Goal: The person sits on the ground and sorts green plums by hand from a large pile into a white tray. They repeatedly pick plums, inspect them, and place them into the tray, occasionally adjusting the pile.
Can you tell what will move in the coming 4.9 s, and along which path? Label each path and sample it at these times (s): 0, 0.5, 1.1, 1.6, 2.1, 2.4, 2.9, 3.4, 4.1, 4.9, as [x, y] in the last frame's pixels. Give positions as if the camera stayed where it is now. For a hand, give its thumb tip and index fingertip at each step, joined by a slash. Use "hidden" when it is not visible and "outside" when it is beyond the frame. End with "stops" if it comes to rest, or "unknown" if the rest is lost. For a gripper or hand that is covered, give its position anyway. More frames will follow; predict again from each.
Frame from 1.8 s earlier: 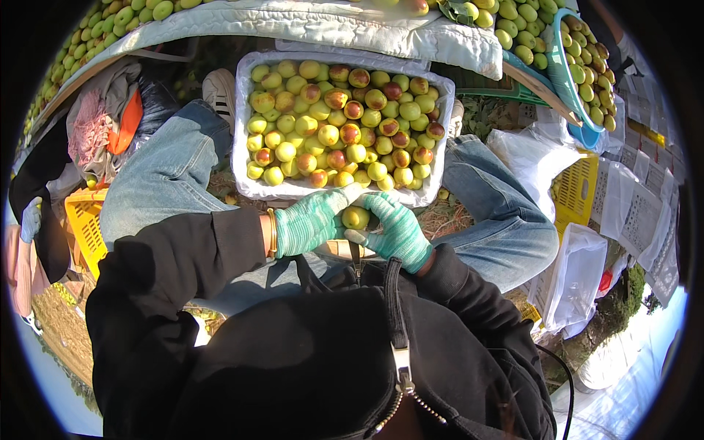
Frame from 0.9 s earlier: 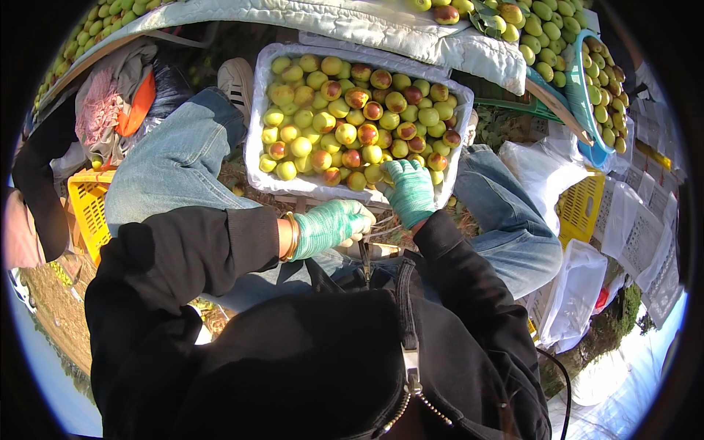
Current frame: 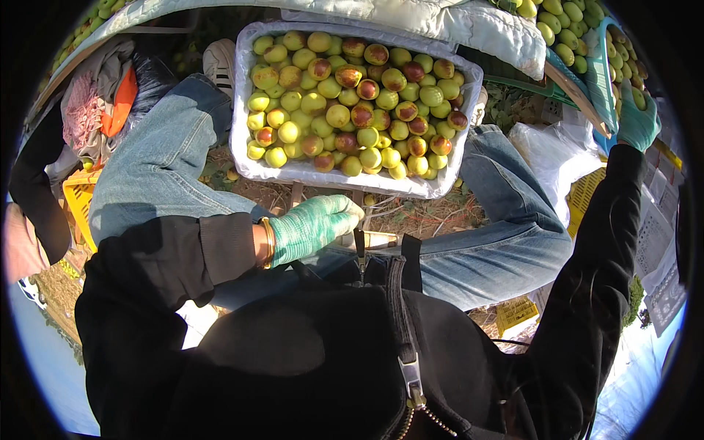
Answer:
yellow-green plum with brown blush: hidden [378, 229] [415, 142] [404, 143] hidden hidden hidden hidden hidden hidden
yellow-green plum: hidden [350, 253] [351, 216] [355, 214] [362, 212] [467, 112] [465, 80] stops
green plum: hidden [330, 244] [329, 218] [331, 218] [333, 219] [330, 216] [337, 191] [361, 189] [307, 135] hidden
left hand: [356, 221]/[361, 221] [355, 207]/[376, 216] [350, 190]/[366, 197] [354, 189]/[369, 192] [350, 214]/[363, 191] [349, 190]/[362, 186] [345, 177]/[360, 171] [342, 175]/[363, 182] [335, 242]/[347, 233] [333, 241]/[346, 226]
right hand: [617, 80]/[632, 84] [348, 257]/[350, 216] [409, 153]/[417, 128] [407, 157]/[406, 130] [362, 235]/[364, 187] [446, 125]/[468, 104] [482, 90]/[478, 77] [354, 213]/[359, 172] [305, 150]/[308, 119] [445, 95]/[462, 77]

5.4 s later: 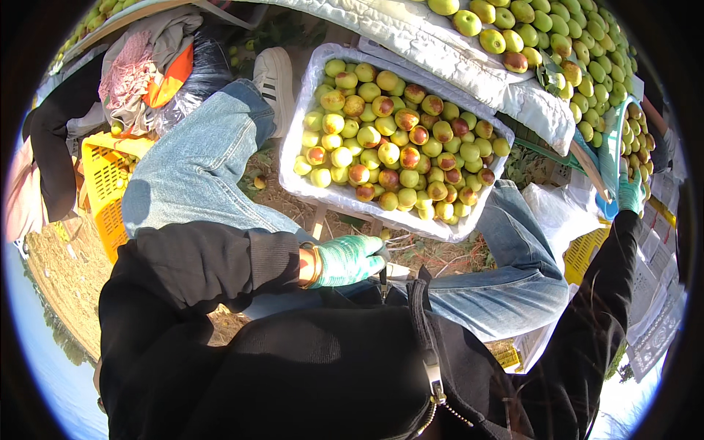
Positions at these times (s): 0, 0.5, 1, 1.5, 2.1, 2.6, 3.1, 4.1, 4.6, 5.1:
red-blushed plum: hidden hidden hidden hidden hidden hidden [646, 169] [482, 184] [379, 86] hidden
left hand: [367, 271]/[375, 263] [372, 264]/[375, 260] [365, 268]/[373, 264] [365, 269]/[373, 263] [368, 250]/[370, 247] [372, 246]/[379, 244] [378, 243]/[379, 242] [388, 259]/[389, 257] stops
right hand: [623, 165]/[634, 169] [626, 171]/[634, 174] [634, 165]/[640, 170] [618, 154]/[627, 149] [629, 166]/[642, 169] [652, 175]/[655, 173] [637, 173]/[645, 163] [471, 194]/[485, 170] [378, 100]/[386, 72] [368, 138]/[367, 114]

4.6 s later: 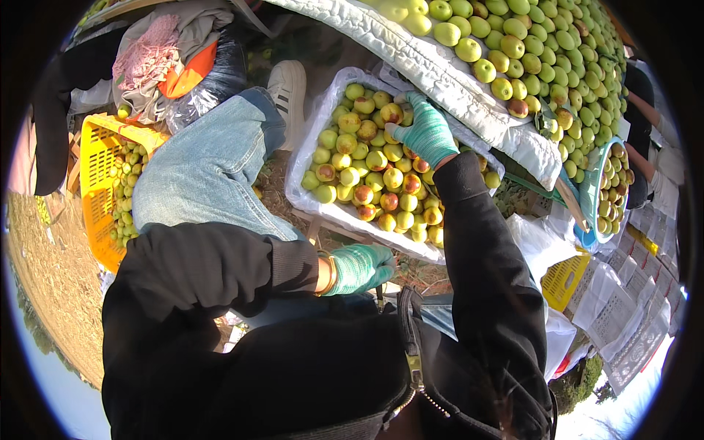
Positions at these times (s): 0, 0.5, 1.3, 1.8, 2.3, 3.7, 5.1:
white lined tray of plums: [392, 165] [392, 165] [392, 168] [385, 176] [381, 182] [387, 152] [401, 157]
left hand: [389, 274]/[385, 271] [387, 278]/[385, 272] [359, 74]/[348, 61] [351, 70]/[338, 65] [341, 62]/[329, 64] [307, 113]/[303, 104] [274, 118]/[280, 116]
right hand: [390, 127]/[401, 103] [375, 161]/[377, 139] [486, 139]/[500, 128] [481, 144]/[488, 146] [485, 152]/[483, 157] [455, 198]/[457, 197] [631, 198]/[622, 200]

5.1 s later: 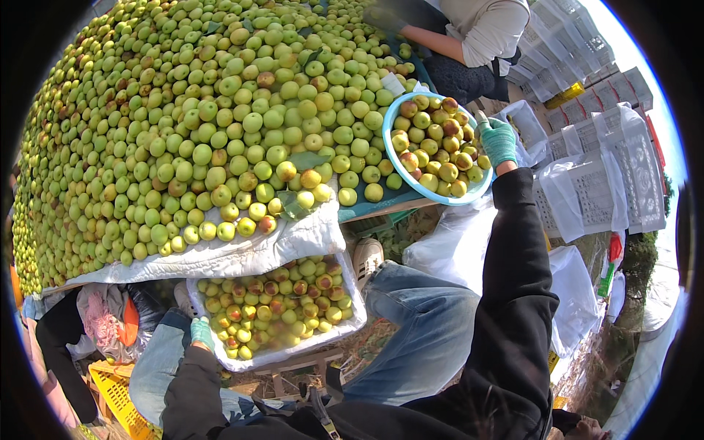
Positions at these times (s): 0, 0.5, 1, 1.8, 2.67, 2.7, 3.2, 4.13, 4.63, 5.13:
white lined tray of plums: [275, 305] [275, 305] [275, 305] [275, 305] [275, 305] [275, 305] [275, 305] [275, 305] [281, 290] [277, 283]
red-blushed plum: hidden [453, 109] [474, 127] [286, 323] [263, 336] [265, 335] [256, 338] hidden hidden hidden
pale green plum: hidden hidden hidden hidden hidden hidden [269, 344] [234, 311] hidden hidden
left hand: [204, 317]/[208, 311] [205, 328]/[210, 318] [212, 331]/[209, 322] [170, 314]/[169, 306] [217, 331]/[212, 322] [217, 332]/[212, 322] [210, 328]/[206, 323] [199, 325]/[196, 323] [220, 331]/[238, 329] [212, 317]/[228, 310]
right hand: [472, 117]/[471, 129] [440, 121]/[442, 105] [462, 133]/[466, 124] [292, 334]/[286, 307] [267, 354]/[261, 337] [269, 354]/[263, 337] [269, 357]/[267, 336] [244, 329]/[231, 312] [383, 284]/[363, 283] [363, 285]/[346, 278]

